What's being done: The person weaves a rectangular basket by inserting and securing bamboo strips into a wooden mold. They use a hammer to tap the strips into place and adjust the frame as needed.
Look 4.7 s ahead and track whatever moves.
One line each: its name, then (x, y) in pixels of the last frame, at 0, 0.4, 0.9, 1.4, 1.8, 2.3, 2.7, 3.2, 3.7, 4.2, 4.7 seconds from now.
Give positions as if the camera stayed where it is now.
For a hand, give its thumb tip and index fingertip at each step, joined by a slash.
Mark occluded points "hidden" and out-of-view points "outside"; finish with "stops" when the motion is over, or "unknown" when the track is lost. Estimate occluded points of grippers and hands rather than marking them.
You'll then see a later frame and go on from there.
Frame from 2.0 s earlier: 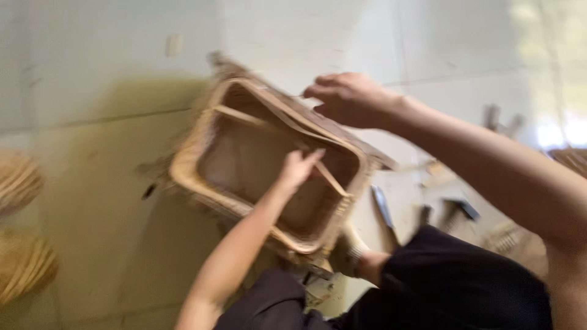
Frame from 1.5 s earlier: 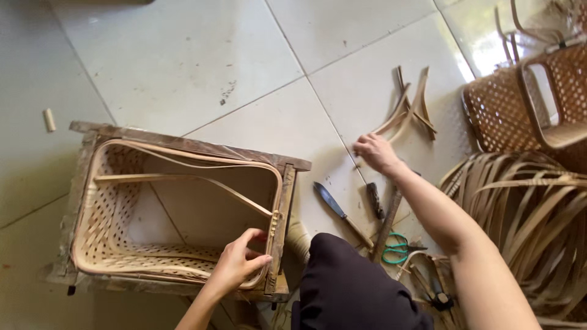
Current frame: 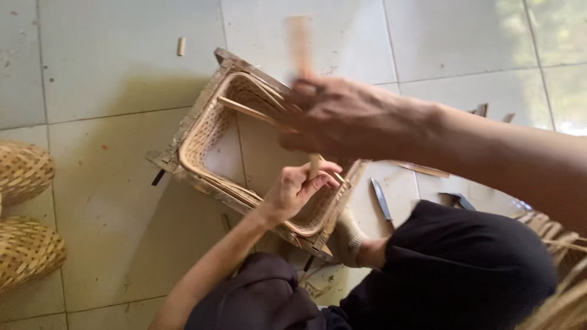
wooden mold with woven basket: (264, 154) (264, 154) (264, 154) (264, 154) (264, 154) (277, 130) (272, 122) (288, 114) (292, 120) (286, 114) (281, 103)
long pale bamboo strip: (305, 92) (276, 148) (285, 151) (287, 166) (292, 161) (277, 110) stops
wooden-handled hammer: (456, 202) (456, 202) (456, 202) (456, 202) (456, 202) (456, 202) (456, 202) (431, 214) (458, 202) (413, 175) (420, 132)
left hand: (326, 178)/(336, 169) (307, 161)/(312, 160) (301, 158)/(304, 152) (285, 157)/(274, 141) (289, 151)/(286, 139) (243, 213)/(258, 171) (250, 201)/(264, 168) (300, 192)/(295, 163) (309, 193)/(303, 165) (310, 192)/(302, 164) (313, 164)/(307, 118)
right hand: (303, 142)/(287, 135) (194, 78)/(207, 75) (207, 94)/(218, 81) (223, 121)/(220, 110) (224, 113)/(225, 109) (374, 184)/(370, 185) (341, 173)/(336, 180) (423, 205)/(440, 203) (433, 208)/(435, 205) (382, 200)/(389, 186) (394, 156)/(394, 149)

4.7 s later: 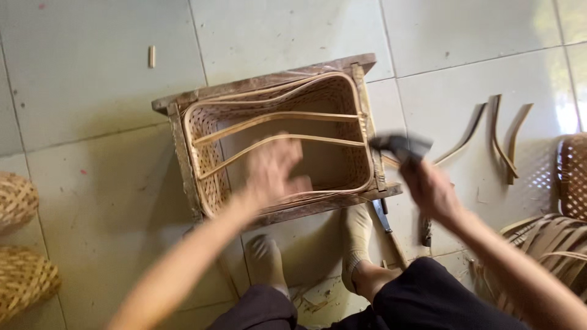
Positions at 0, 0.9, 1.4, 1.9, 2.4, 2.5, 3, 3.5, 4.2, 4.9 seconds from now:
short reddish bamboo strip: (390, 161) (390, 161) (390, 161) (390, 161) (390, 161) (390, 161) (390, 161) (390, 161) (387, 114) (303, 120)
wooden-handled hammer: (410, 160) (170, 68) (210, 59) (416, 83) (396, 97) (401, 119) stops
left hand: (309, 185)/(302, 135) (276, 77)/(264, 55) (267, 68)/(258, 49) (210, 191)/(210, 190) (207, 194)/(210, 191) (210, 190)/(212, 189) (215, 182)/(216, 179) (287, 206)/(284, 172) (294, 204)/(288, 179) (298, 200)/(288, 179)
right hand: (403, 169)/(403, 160) (205, 87)/(179, 61) (243, 77)/(222, 59) (415, 95)/(423, 85) (384, 87)/(377, 86) (311, 142)/(298, 145) (303, 182)/(291, 173) (389, 134)/(386, 124) (404, 60)/(399, 61) (305, 69)/(305, 72)

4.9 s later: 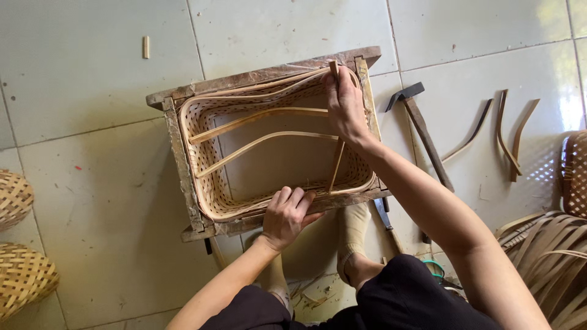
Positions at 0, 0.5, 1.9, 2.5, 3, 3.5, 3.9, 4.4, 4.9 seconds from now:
short reddish bamboo strip: (341, 138) (339, 144) (351, 117) stops
short bent bamboo strip: (475, 135) (475, 135) (475, 135) (478, 138) (488, 99) (328, 138) (324, 139) (319, 135) (317, 132)
left hand: (321, 214)/(309, 192) (295, 109)/(293, 88) (303, 202)/(298, 177) (304, 216)/(303, 187) (311, 209)/(303, 186) (317, 209)/(300, 188) (285, 103)/(275, 84) (278, 75)/(274, 70) (279, 77)/(274, 72)
right hand: (330, 74)/(329, 77) (321, 87)/(323, 92) (462, 89)/(459, 80) (478, 167)/(483, 165) (569, 26)/(535, 30) (315, 67)/(315, 74) (306, 84)/(311, 87) (302, 87)/(303, 86) (301, 94)/(300, 91)

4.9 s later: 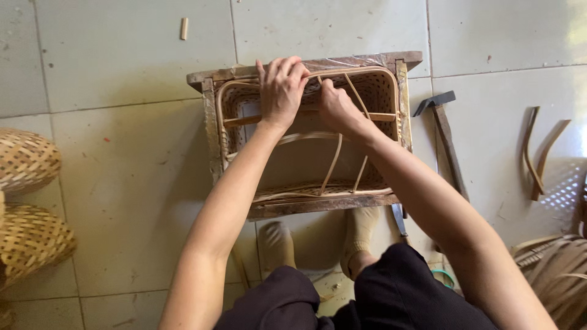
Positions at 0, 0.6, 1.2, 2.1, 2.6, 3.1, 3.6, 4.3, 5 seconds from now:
short curved bamboo strip: (526, 152) (526, 152) (526, 152) (558, 143) (470, 148) (339, 156) (323, 144) (325, 148) (321, 149)
left hand: (308, 80)/(304, 74) (294, 215)/(287, 191) (284, 228)/(279, 204) (303, 220)/(296, 198) (310, 218)/(301, 194) (309, 219)/(302, 196) (307, 217)/(295, 193) (286, 90)/(282, 83) (262, 103)/(260, 96)
right hand: (327, 98)/(327, 95) (306, 215)/(295, 191) (464, 143)/(465, 135) (577, 159)/(576, 160) (336, 146)/(312, 138) (312, 54)/(307, 67) (313, 66)/(304, 85) (303, 101)/(307, 101) (427, 129)/(424, 113)

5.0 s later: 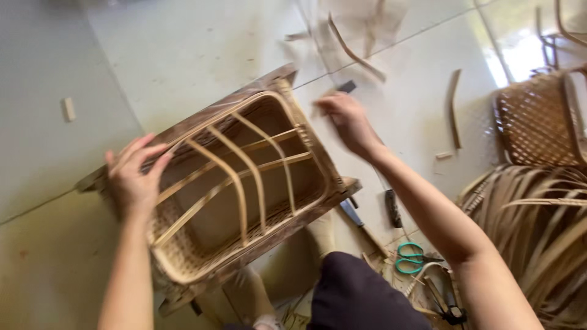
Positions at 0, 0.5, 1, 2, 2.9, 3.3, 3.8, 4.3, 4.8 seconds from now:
short brown bamboo strip: (453, 107) (458, 109) (400, 128) (212, 192) (226, 183) (227, 181) (233, 188) (229, 177) (229, 177)
thin bamboo rim loop: hidden hidden hidden hidden hidden hidden hidden (405, 113) (453, 101)
left hand: (168, 157)/(162, 152) (177, 154)/(171, 142) (177, 148)/(170, 143) (166, 144)/(159, 141) (168, 143)/(161, 145) (166, 146)/(158, 146) (165, 142)/(164, 142) (142, 163)/(146, 155) (141, 163)/(147, 154)
right hand: (332, 119)/(321, 107) (453, 138)/(460, 135) unknown

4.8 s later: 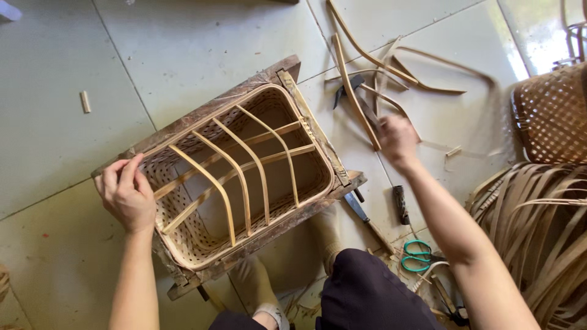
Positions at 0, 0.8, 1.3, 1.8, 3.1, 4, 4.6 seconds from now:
wooden mold with woven basket: (238, 176) (249, 169) (247, 168) (224, 171) stops
wooden-handled hammer: (364, 108) (371, 109) (392, 82) (249, 98) (205, 114) (250, 83) (334, 104)
thin bamboo rim loop: (445, 99) (430, 83) stops
left hand: (134, 173)/(139, 164) (142, 167)/(103, 166) (147, 170)/(140, 164) (150, 172)/(137, 160) (150, 136)/(159, 129) (155, 137)/(158, 131) (157, 137)/(159, 132)
right hand: (382, 128)/(381, 121) (369, 121)/(374, 108) (395, 102)/(404, 95) (284, 105)/(269, 100) (244, 129)/(209, 105) (289, 101)/(258, 77) (350, 130)/(343, 101)

